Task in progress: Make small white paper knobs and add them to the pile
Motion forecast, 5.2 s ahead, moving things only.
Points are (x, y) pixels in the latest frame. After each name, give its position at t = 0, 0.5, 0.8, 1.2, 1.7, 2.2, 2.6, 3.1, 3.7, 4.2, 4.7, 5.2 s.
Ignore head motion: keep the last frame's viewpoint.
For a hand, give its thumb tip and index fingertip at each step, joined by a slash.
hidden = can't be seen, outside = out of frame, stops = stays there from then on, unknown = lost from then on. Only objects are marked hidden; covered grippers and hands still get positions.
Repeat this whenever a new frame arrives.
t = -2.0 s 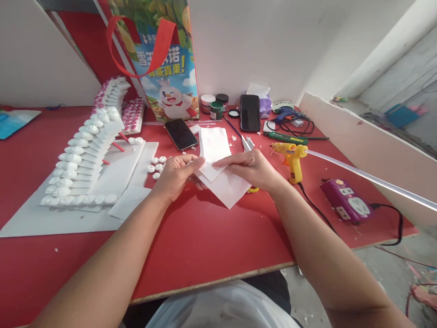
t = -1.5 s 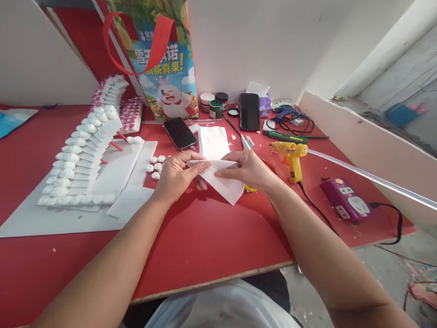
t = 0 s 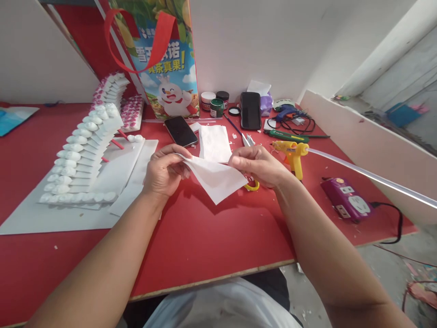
white tissue paper sheet: (216, 178) (230, 192) (229, 185) (233, 189) (238, 189) (243, 192) (248, 193) (231, 184) (226, 179) (214, 174) (238, 193) (235, 189)
left hand: (185, 158)/(189, 158) (206, 172)/(208, 174) (205, 166)/(210, 163) (218, 165)/(209, 167) (220, 168)/(213, 167) (219, 172)/(211, 170) (220, 172)/(214, 172) (217, 174)/(211, 185) (218, 176)/(211, 182) (213, 169)/(207, 182) (217, 167)/(212, 177) (210, 168)/(212, 176)
right hand: (227, 159)/(230, 168) (207, 169)/(204, 186) (208, 174)/(205, 177) (213, 159)/(209, 179) (211, 171)/(217, 180) (213, 170)/(220, 179) (217, 173)/(225, 178) (220, 179)/(223, 185) (221, 175)/(227, 179) (218, 175)/(220, 181) (220, 171)/(225, 175) (219, 167)/(221, 172)

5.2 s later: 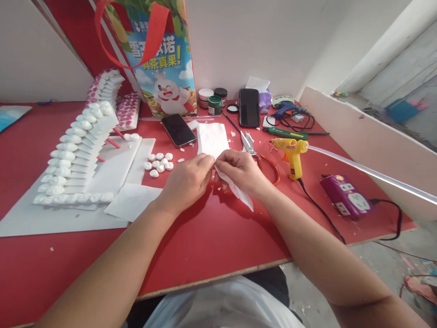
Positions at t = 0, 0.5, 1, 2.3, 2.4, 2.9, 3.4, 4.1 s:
white tissue paper sheet: (234, 188) (229, 184) (234, 183) (238, 181) (238, 181) (234, 183) (231, 179) (227, 183)
left hand: (209, 166)/(210, 175) (208, 160)/(211, 165) (210, 166)/(219, 158) (211, 159)/(217, 158) (212, 159)/(216, 158) (217, 162)/(218, 162) (214, 161)/(217, 164) (212, 160)/(219, 158)
right hand: (217, 166)/(220, 171) (213, 161)/(218, 167) (215, 159)/(221, 168) (216, 151)/(218, 160) (214, 154)/(219, 160) (215, 162)/(222, 163) (214, 160)/(220, 163) (214, 160)/(218, 165)

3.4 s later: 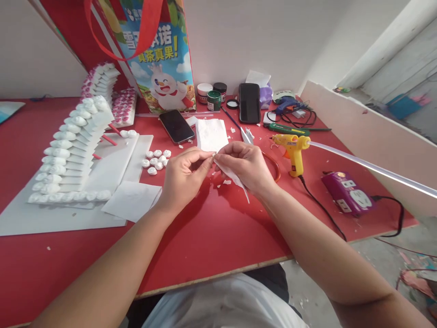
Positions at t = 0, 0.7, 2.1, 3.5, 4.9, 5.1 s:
white tissue paper sheet: (231, 176) (227, 180) (235, 174) (232, 185) (235, 177) (235, 175)
left hand: (214, 158)/(217, 161) (212, 157)/(219, 155) (215, 154)/(216, 150) (218, 156)/(220, 157) (211, 153)/(214, 149) (212, 153)/(214, 148)

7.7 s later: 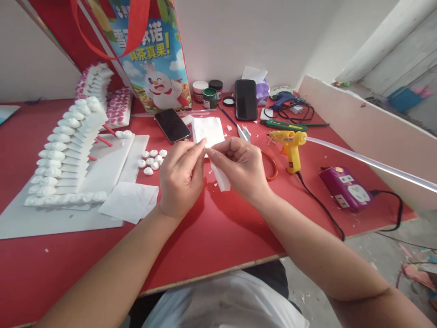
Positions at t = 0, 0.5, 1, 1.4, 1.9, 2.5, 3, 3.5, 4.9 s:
white tissue paper sheet: (221, 176) (223, 174) (220, 163) (222, 162) (215, 151) (220, 170) (216, 167) (220, 161) (213, 160)
left hand: (206, 152)/(214, 142) (209, 153)/(218, 150) (201, 148)/(211, 146) (204, 150)/(213, 149) (202, 148)/(207, 143) (207, 152)/(216, 144) (206, 150)/(214, 148) (203, 149)/(212, 146) (213, 154)/(216, 152)
right hand: (208, 149)/(215, 156) (206, 149)/(215, 156) (219, 138)/(207, 155) (214, 142)/(208, 149) (203, 150)/(211, 150) (211, 151)/(215, 161) (207, 147)/(212, 159) (216, 142)/(204, 153) (210, 154)/(213, 165)

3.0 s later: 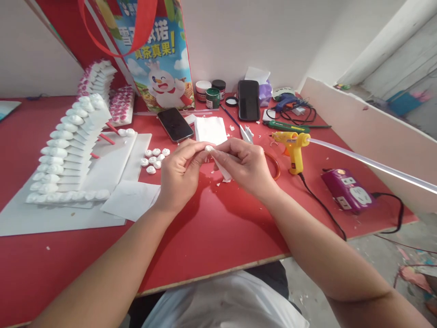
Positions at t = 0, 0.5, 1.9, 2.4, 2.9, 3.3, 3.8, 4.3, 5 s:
white tissue paper sheet: (221, 167) (224, 160) (218, 160) (217, 155) (220, 159) (219, 157) (212, 150) (216, 150) (217, 153)
right hand: (213, 146)/(217, 159) (220, 141)/(209, 153) (215, 154)/(217, 165) (216, 155)/(221, 164) (225, 135)/(208, 148) (217, 143)/(209, 155) (215, 150)/(216, 162) (217, 150)/(215, 159) (226, 127)/(208, 151)

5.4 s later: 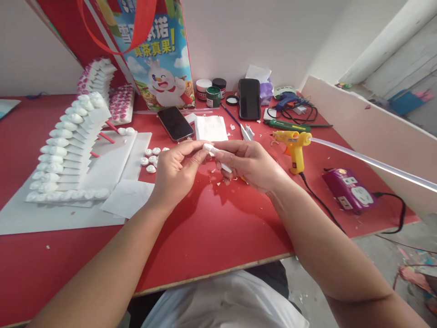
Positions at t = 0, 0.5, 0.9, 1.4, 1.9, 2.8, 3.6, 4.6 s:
left hand: (211, 149)/(214, 145) (212, 150)/(218, 142) (215, 153)/(219, 146) (210, 148)/(215, 142) (208, 148)/(214, 142) (214, 151)/(216, 143) (216, 151)/(221, 139) (212, 147)/(212, 138)
right hand: (211, 151)/(212, 159) (212, 148)/(217, 161) (215, 151)/(218, 161) (222, 131)/(212, 153) (218, 144)/(213, 154) (215, 150)/(214, 160) (216, 149)/(215, 163) (225, 137)/(215, 149)

